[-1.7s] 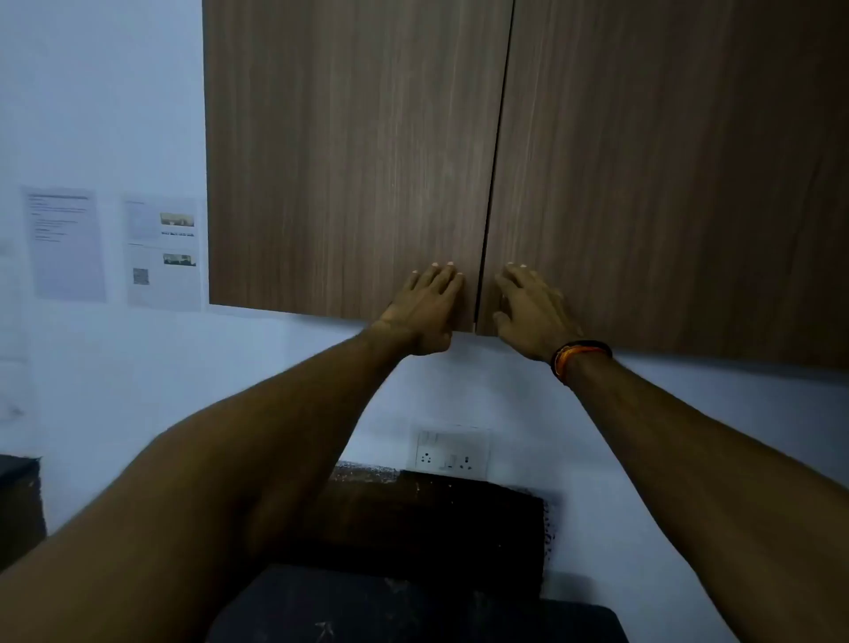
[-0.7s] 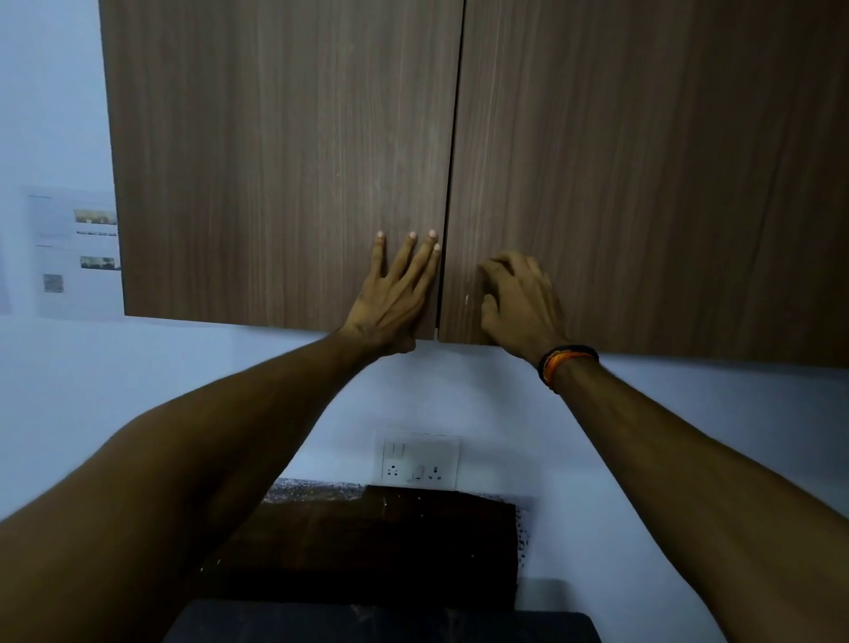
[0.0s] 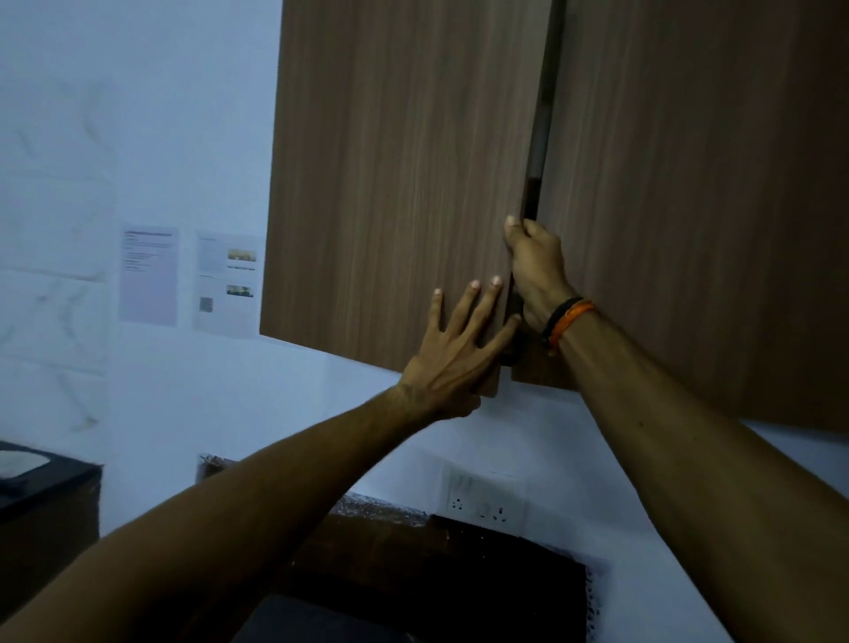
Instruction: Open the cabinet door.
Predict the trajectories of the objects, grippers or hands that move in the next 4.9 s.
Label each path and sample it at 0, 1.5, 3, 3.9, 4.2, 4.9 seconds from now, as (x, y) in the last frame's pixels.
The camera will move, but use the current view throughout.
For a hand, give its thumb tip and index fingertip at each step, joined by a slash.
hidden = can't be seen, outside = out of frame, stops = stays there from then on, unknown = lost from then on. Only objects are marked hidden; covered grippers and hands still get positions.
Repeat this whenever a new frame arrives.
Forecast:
wooden cabinet door: (398, 186) (127, 82) (27, 113) (244, 227) stops
left hand: (476, 402)/(510, 310) (2, 299)/outside (99, 345)/(106, 263) (456, 366)/(456, 306) (518, 348)/(505, 291) (528, 320)/(536, 290)
right hand: (509, 216)/(491, 240) (22, 101)/(64, 31) (164, 261)/(148, 183) (513, 309)/(512, 257) (556, 302)/(556, 242) (546, 288)/(565, 239)

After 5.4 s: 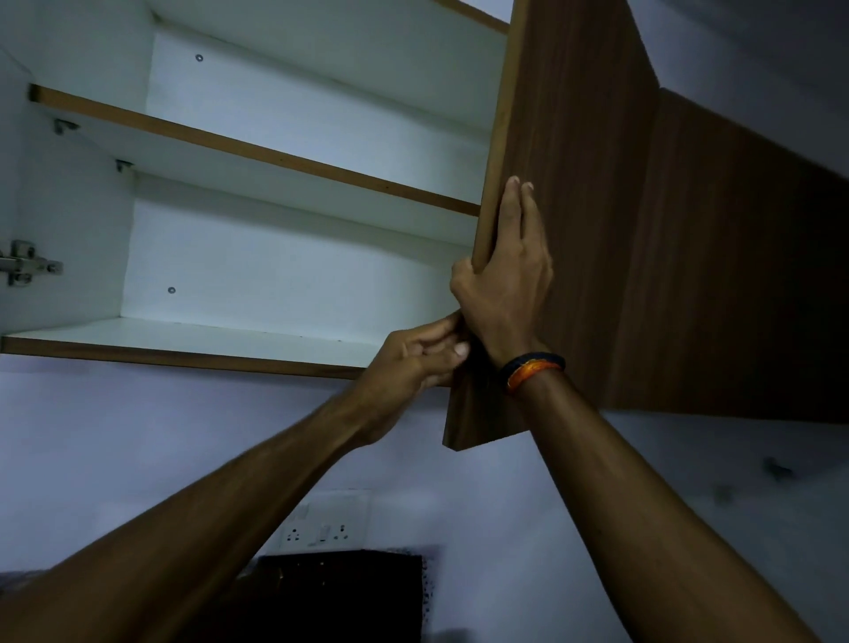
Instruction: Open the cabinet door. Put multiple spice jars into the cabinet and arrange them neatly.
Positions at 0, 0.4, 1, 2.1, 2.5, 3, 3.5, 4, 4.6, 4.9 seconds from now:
wooden cabinet door: (564, 206) (640, 219) (795, 234) (824, 258) (828, 264) (835, 278) (835, 278) (835, 278) hidden hidden
left hand: (465, 347)/(467, 312) (612, 388)/(601, 334) outside/(836, 322) outside outside (724, 480)/(738, 397) (488, 478)/(493, 410) (318, 556)/(316, 481) outside outside
right hand: (466, 258)/(519, 181) (598, 255)/(674, 166) outside outside outside (770, 393)/(775, 340) (546, 441)/(538, 396) (378, 522)/(370, 474) outside outside

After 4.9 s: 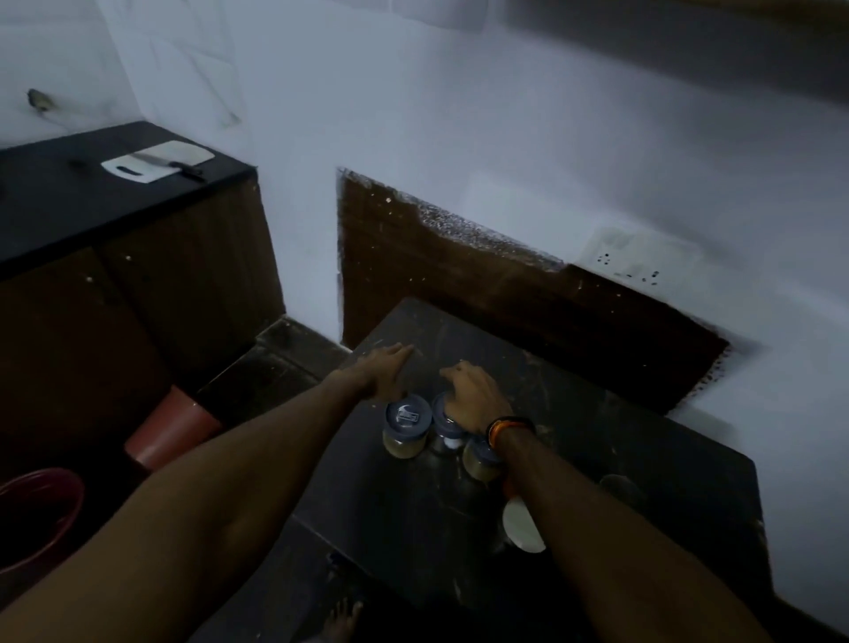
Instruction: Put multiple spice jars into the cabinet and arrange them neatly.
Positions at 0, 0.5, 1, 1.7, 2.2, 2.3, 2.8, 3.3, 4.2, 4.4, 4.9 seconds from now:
garam masala jar with grey lid: (406, 426) (406, 426) (396, 423) (444, 337) (523, 290) (537, 284) (580, 218) (644, 74) outside outside outside
left hand: (408, 391)/(409, 339) (376, 416)/(378, 368) (368, 401)/(361, 370) (402, 327)/(431, 346) (493, 300)/(488, 281) (510, 297)/(499, 274) (553, 228)/(549, 214) (632, 100)/(617, 51) outside outside outside
right hand: (452, 396)/(447, 370) (385, 433)/(409, 387) (379, 428)/(402, 386) (438, 339)/(450, 287) (524, 265)/(532, 252) (542, 256)/(544, 249) (599, 180)/(601, 163) outside outside outside outside

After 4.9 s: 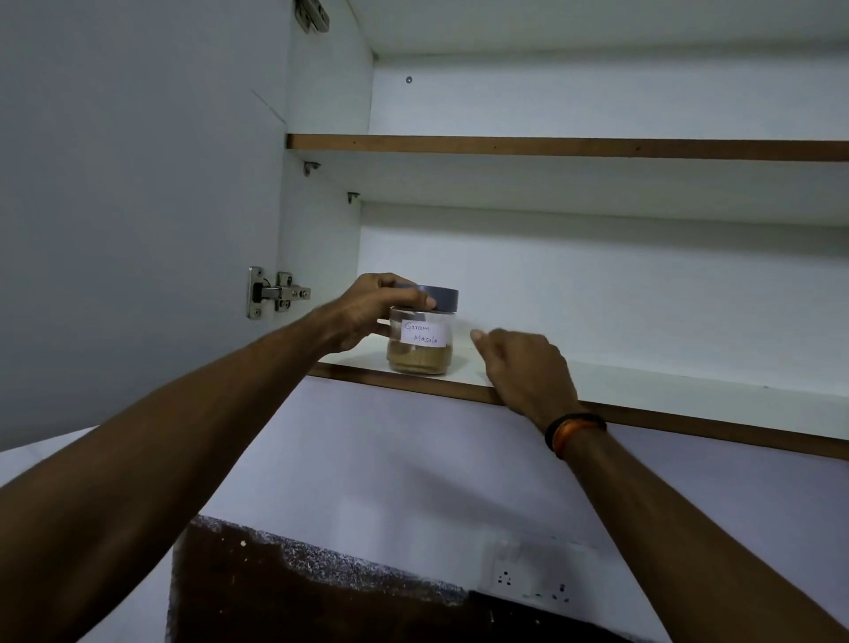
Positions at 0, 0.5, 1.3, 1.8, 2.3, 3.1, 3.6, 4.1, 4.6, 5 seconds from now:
garam masala jar with grey lid: (423, 330) (399, 322) (392, 317) (387, 311) stops
left hand: (428, 304)/(425, 297) (398, 308)/(403, 294) (381, 298)/(392, 290) (383, 300)/(385, 276) (405, 345)/(406, 325) (408, 642)/(416, 592) outside outside outside outside
right hand: (479, 328)/(494, 362) (470, 347)/(497, 383) (485, 360)/(497, 384) (492, 362)/(499, 384) (470, 349)/(493, 384) outside/(445, 620) outside outside outside outside

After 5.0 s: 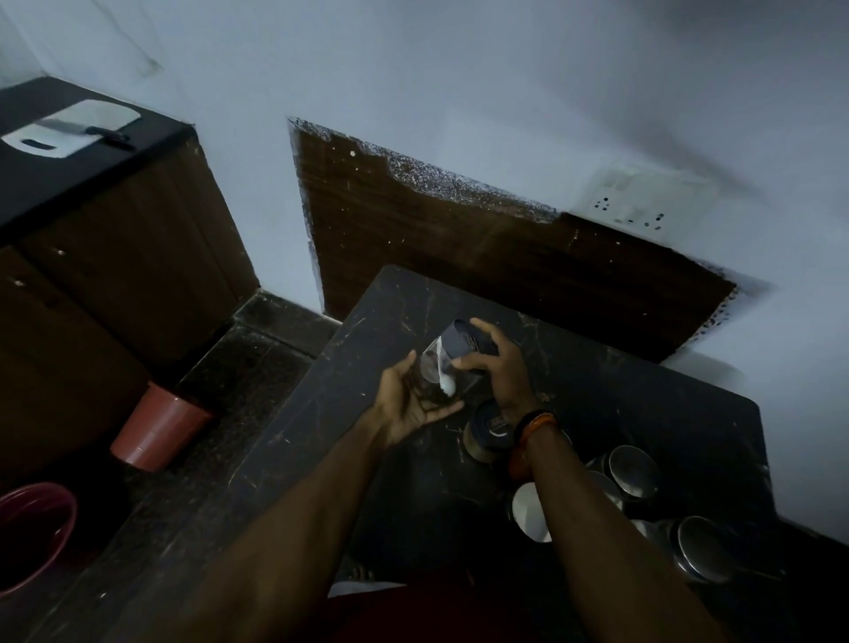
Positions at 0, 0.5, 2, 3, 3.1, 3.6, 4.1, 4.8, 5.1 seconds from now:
black pepper jar with grey lid: (454, 359) (498, 349) outside outside outside outside outside outside outside
left hand: (418, 354)/(446, 364) (479, 364)/(474, 335) (701, 40)/outside outside outside outside outside outside outside
right hand: (456, 360)/(471, 323) (514, 307)/(518, 314) outside outside outside outside outside outside outside

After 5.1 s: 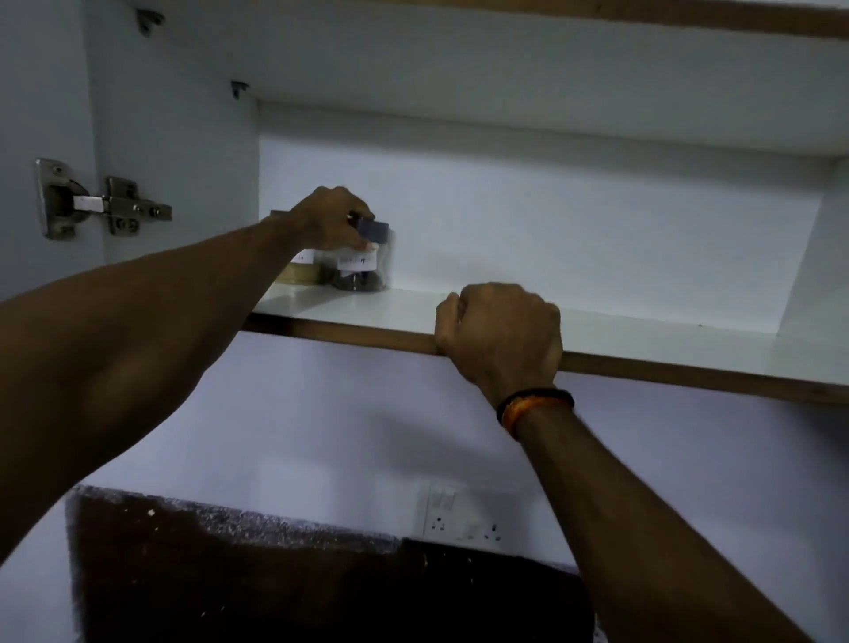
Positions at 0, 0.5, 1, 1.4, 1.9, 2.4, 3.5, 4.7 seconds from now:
coriander powder jar with grey lid: hidden hidden outside outside outside outside outside (393, 504)
left hand: (365, 244)/(366, 222) (381, 282)/(385, 242) (390, 449)/(391, 379) outside outside outside outside (362, 445)/(383, 442)
right hand: (462, 301)/(477, 335) (463, 303)/(475, 342) (432, 432)/(440, 351) outside/(402, 629) outside outside outside (427, 414)/(413, 394)

